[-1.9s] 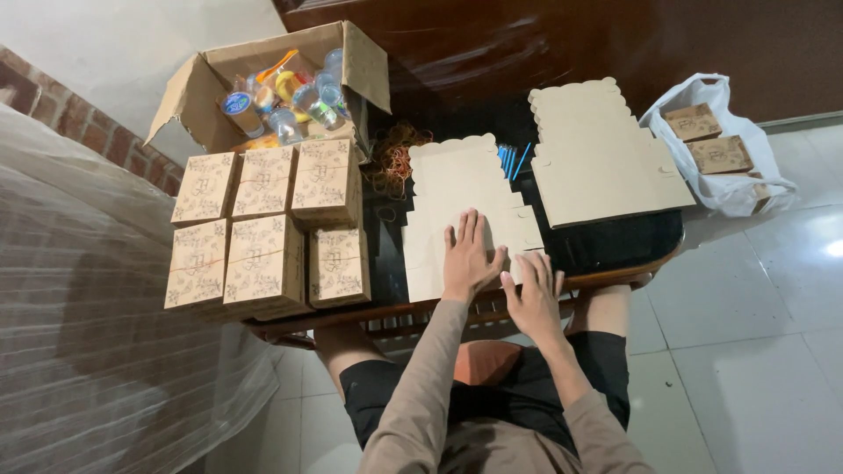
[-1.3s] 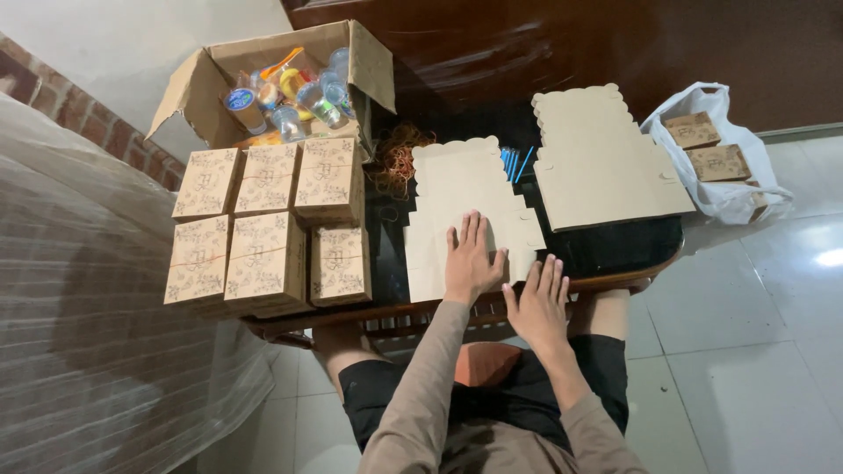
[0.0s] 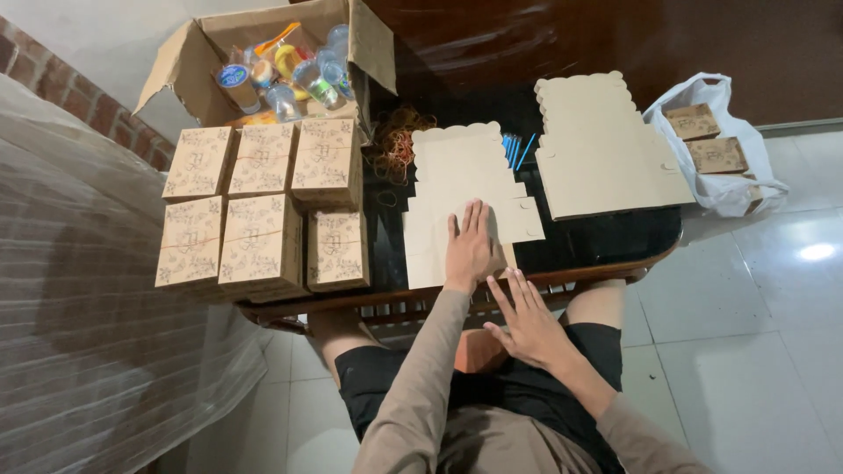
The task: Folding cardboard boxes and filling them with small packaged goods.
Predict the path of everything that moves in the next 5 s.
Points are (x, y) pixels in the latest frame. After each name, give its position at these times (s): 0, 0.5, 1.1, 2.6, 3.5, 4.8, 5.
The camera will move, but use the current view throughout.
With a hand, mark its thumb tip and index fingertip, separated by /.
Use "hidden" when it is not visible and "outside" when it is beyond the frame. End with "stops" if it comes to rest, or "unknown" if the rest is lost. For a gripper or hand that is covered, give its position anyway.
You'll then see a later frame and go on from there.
right hand: (483, 325)/(489, 279) (511, 257)/(540, 237) (485, 276)/(498, 239) (497, 226)/(497, 196) (497, 230)/(493, 207) (470, 177)/(489, 154) (467, 164)/(487, 141)

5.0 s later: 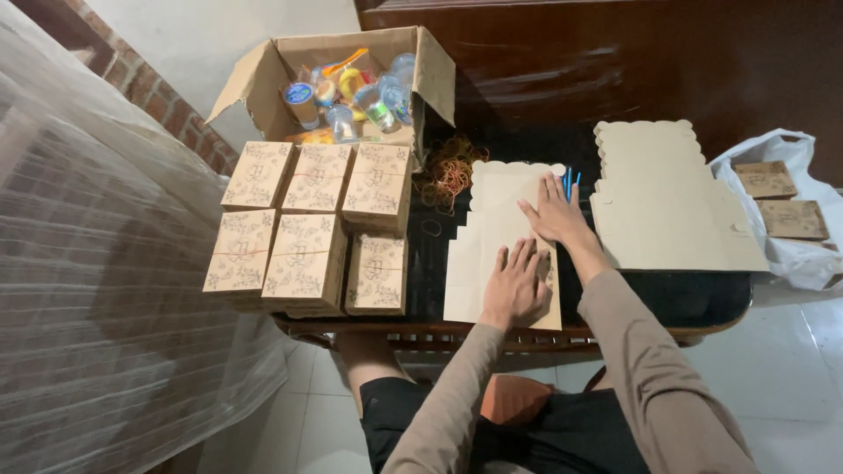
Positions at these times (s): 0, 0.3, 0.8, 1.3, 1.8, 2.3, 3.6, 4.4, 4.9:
left hand: (543, 284)/(545, 254) (544, 283)/(543, 253) (545, 283)/(545, 258) (548, 282)/(550, 257) (544, 281)/(546, 257) (545, 280)/(547, 256) (495, 245)/(498, 231) (494, 246)/(499, 233) (511, 254)/(512, 242)
right hand: (517, 201)/(540, 179) (521, 212)/(543, 190) (535, 230)/(550, 215) (553, 198)/(566, 185) (551, 196)/(552, 173) (547, 205)/(552, 187) (511, 356)/(499, 311) (523, 262)/(551, 236) (539, 306)/(532, 253)

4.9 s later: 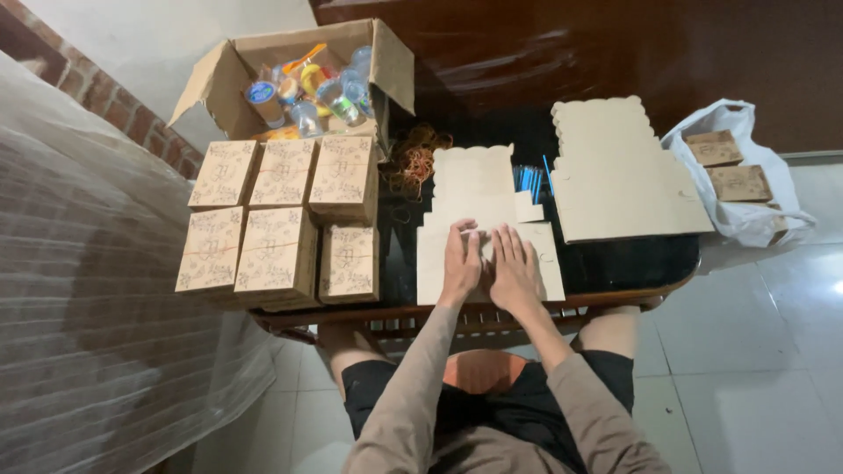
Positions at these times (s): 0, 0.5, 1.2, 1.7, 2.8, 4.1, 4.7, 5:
left hand: (472, 233)/(474, 221) (451, 299)/(420, 275) (497, 308)/(470, 268) (508, 314)/(477, 266) (466, 287)/(428, 259) (487, 253)/(465, 240) (494, 317)/(468, 289) (497, 333)/(468, 304)
right hand: (504, 281)/(495, 231) (483, 252)/(494, 225) (479, 248)/(494, 226) (481, 265)/(490, 228) (472, 266)/(486, 231) (487, 260)/(474, 234) (480, 257)/(474, 237) (471, 254)/(474, 236)

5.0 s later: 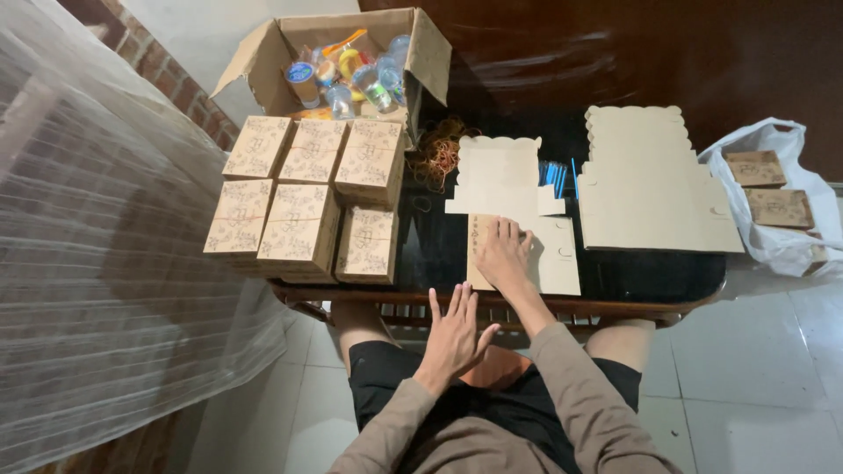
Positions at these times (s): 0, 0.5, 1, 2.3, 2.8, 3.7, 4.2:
flat die-cut cardboard box blank: (510, 215) (510, 216) (511, 216) (514, 216) (512, 218) (515, 238) (519, 237)
left hand: (501, 328)/(476, 297) (468, 241)/(449, 220) (475, 226)/(467, 202) (489, 233)/(479, 224) (490, 290)/(474, 257) (467, 222)/(457, 205) (477, 228)/(480, 204)
right hand: (484, 249)/(489, 233) (482, 245)/(488, 220) (484, 242)/(489, 217) (488, 232)/(483, 209) (477, 229)/(483, 214) (484, 239)/(485, 205) (481, 226)/(487, 201)

